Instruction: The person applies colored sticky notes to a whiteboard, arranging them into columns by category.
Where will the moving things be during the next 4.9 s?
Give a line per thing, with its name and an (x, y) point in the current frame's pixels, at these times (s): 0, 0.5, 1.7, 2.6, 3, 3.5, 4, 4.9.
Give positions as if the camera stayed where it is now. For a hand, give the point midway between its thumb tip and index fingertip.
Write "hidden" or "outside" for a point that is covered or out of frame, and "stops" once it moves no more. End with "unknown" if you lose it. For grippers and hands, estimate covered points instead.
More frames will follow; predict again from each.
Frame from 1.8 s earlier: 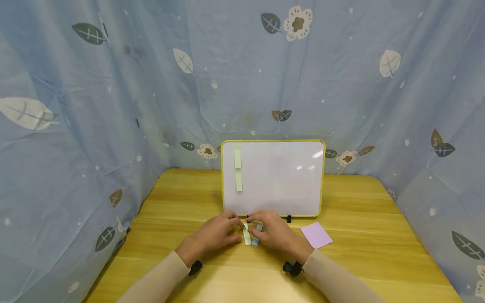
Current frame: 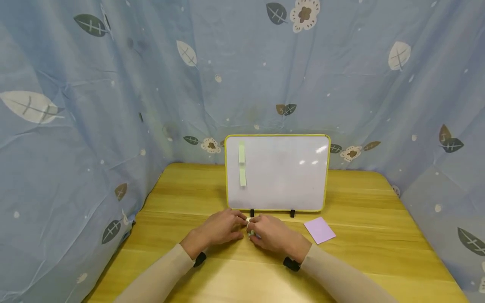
green sticky note strip: (250, 231) (249, 228) (250, 224) (252, 216) (252, 214) (252, 212) (254, 208) (253, 198)
left hand: (242, 231) (245, 231) (247, 229) (247, 233) (247, 233) (247, 233) (247, 233) (243, 217)
right hand: (249, 237) (246, 230) (248, 220) (251, 212) (253, 211) (254, 208) (254, 205) (255, 202)

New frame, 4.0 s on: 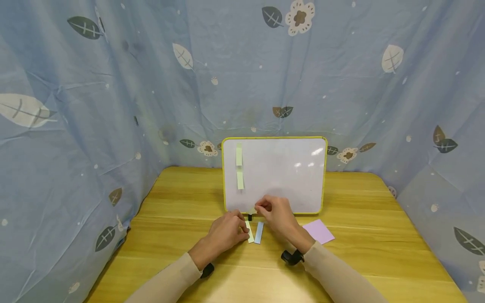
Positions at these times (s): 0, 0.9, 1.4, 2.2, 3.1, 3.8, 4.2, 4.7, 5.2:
green sticky note strip: (252, 211) (252, 201) (254, 196) (251, 196) (243, 198) stops
left hand: (245, 237) (241, 221) (233, 196) (228, 177) (230, 174) (231, 174) (231, 176) stops
right hand: (252, 208) (253, 205) (254, 202) (251, 204) (240, 205) (238, 203) (237, 203) stops

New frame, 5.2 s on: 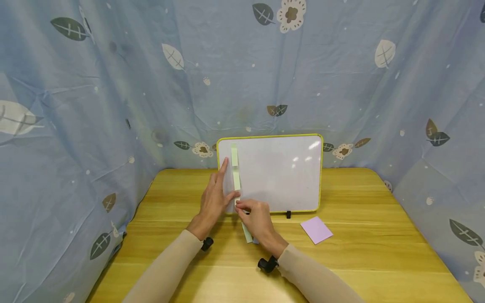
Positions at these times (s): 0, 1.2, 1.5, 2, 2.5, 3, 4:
left hand: (231, 177) (229, 185) (230, 191) (247, 218) (253, 237) stops
right hand: (233, 207) (245, 209) (251, 210) (259, 212) (263, 219) (263, 225) (259, 239)

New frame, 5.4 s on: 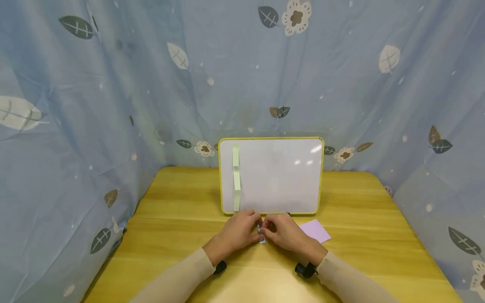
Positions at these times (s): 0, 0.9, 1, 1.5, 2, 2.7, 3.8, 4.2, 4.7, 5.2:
blue sticky note strip: (261, 231) (264, 221) (265, 220) (265, 214) (269, 206) (268, 192) (266, 158) (263, 153) stops
left hand: (260, 233) (259, 239) (259, 239) (259, 238) (260, 239) (258, 220) (247, 148) (252, 142) (254, 140) (258, 140)
right hand: (261, 231) (267, 218) (268, 217) (270, 209) (273, 205) (272, 192) (266, 169) (262, 162) stops

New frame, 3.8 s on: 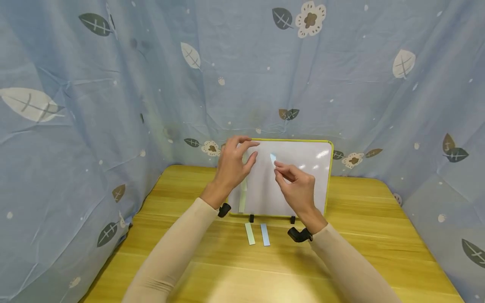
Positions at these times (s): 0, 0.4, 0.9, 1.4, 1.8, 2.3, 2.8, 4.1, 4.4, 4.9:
left hand: (255, 149) (261, 143) (262, 141) (266, 141) (267, 142) (262, 147) (262, 168) (258, 238) stops
right hand: (274, 171) (270, 163) (268, 162) (266, 163) (266, 165) (265, 171) (266, 180) (262, 241) stops

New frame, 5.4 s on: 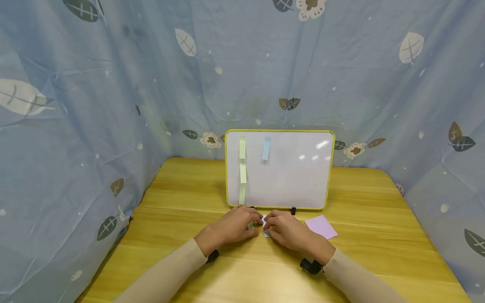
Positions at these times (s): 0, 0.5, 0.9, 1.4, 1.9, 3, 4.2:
blue sticky note strip: (266, 226) (266, 226) (266, 225) (266, 224) (266, 223) (268, 217) (268, 212)
right hand: (263, 232) (264, 231) (263, 231) (263, 230) (264, 227) (266, 214) (268, 209)

